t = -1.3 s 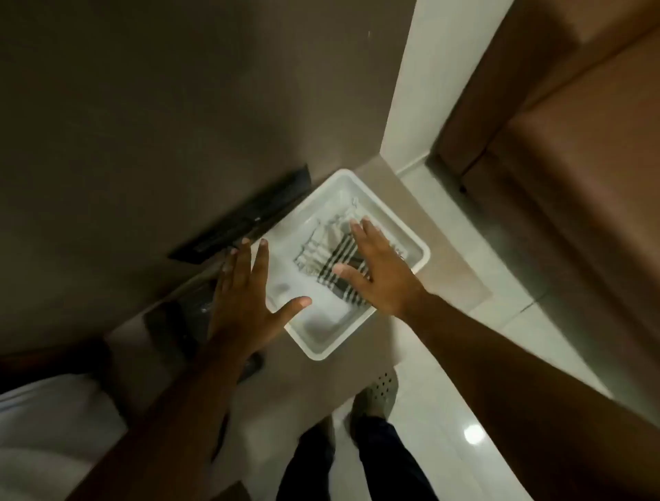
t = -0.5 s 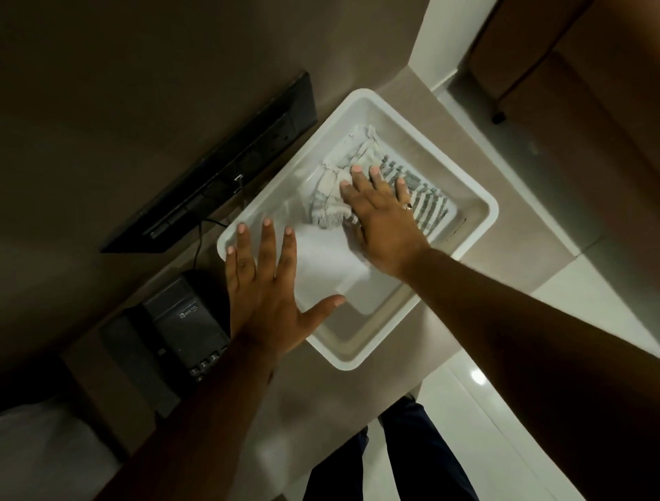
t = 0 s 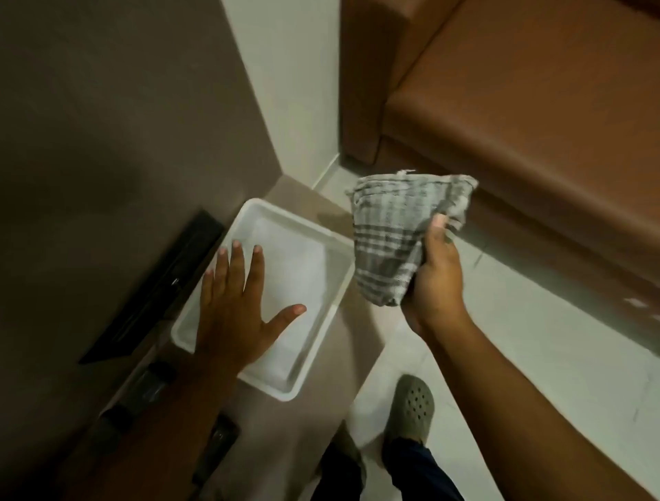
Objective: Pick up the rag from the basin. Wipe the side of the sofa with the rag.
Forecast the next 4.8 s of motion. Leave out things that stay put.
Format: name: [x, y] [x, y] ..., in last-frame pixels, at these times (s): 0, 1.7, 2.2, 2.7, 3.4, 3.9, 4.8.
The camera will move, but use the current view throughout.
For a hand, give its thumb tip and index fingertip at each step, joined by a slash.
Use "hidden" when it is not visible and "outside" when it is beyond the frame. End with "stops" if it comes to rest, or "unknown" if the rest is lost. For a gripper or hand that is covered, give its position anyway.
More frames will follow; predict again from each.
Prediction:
grey plaid rag: [400, 232] outside outside outside outside outside outside
left hand: [301, 302]/[257, 249] outside unknown
right hand: [435, 219]/[403, 209] outside unknown

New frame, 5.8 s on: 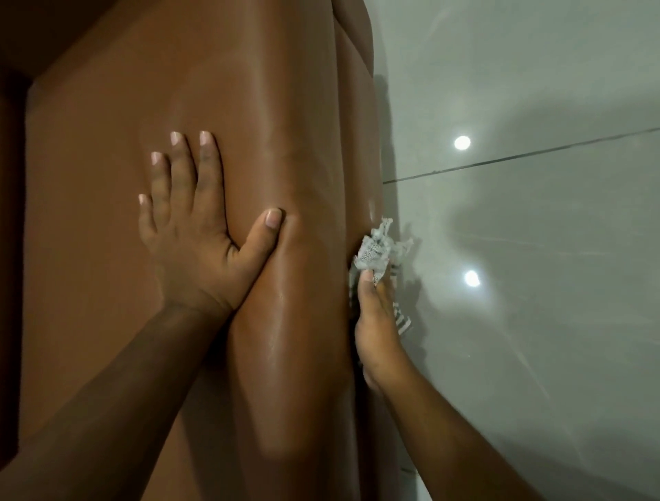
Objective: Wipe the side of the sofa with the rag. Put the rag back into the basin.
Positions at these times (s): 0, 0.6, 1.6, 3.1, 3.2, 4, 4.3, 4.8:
grey plaid rag: [378, 264] [377, 259] [367, 137] [378, 200] [377, 158] [472, 206] hidden hidden
left hand: [276, 203]/[201, 135] [276, 201]/[203, 134] [272, 201]/[201, 133] [278, 201]/[202, 136] [280, 201]/[204, 138] [276, 209]/[210, 140] outside unknown
right hand: [360, 261]/[374, 248] [377, 244]/[373, 244] [344, 135]/[363, 125] [358, 212]/[361, 176] [350, 160]/[359, 148] [520, 148]/[451, 164] unknown

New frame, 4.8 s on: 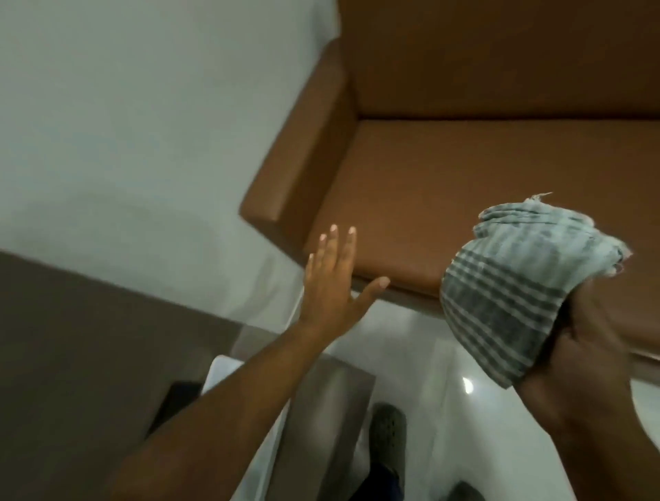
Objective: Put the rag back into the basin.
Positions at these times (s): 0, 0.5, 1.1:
grey plaid rag: [524, 284] [242, 387] [237, 424]
left hand: [386, 279]/[351, 228] [216, 463]/[184, 450] [221, 479]/[200, 464]
right hand: [578, 269]/[516, 237] [248, 364]/[237, 366] [223, 441]/[221, 412]

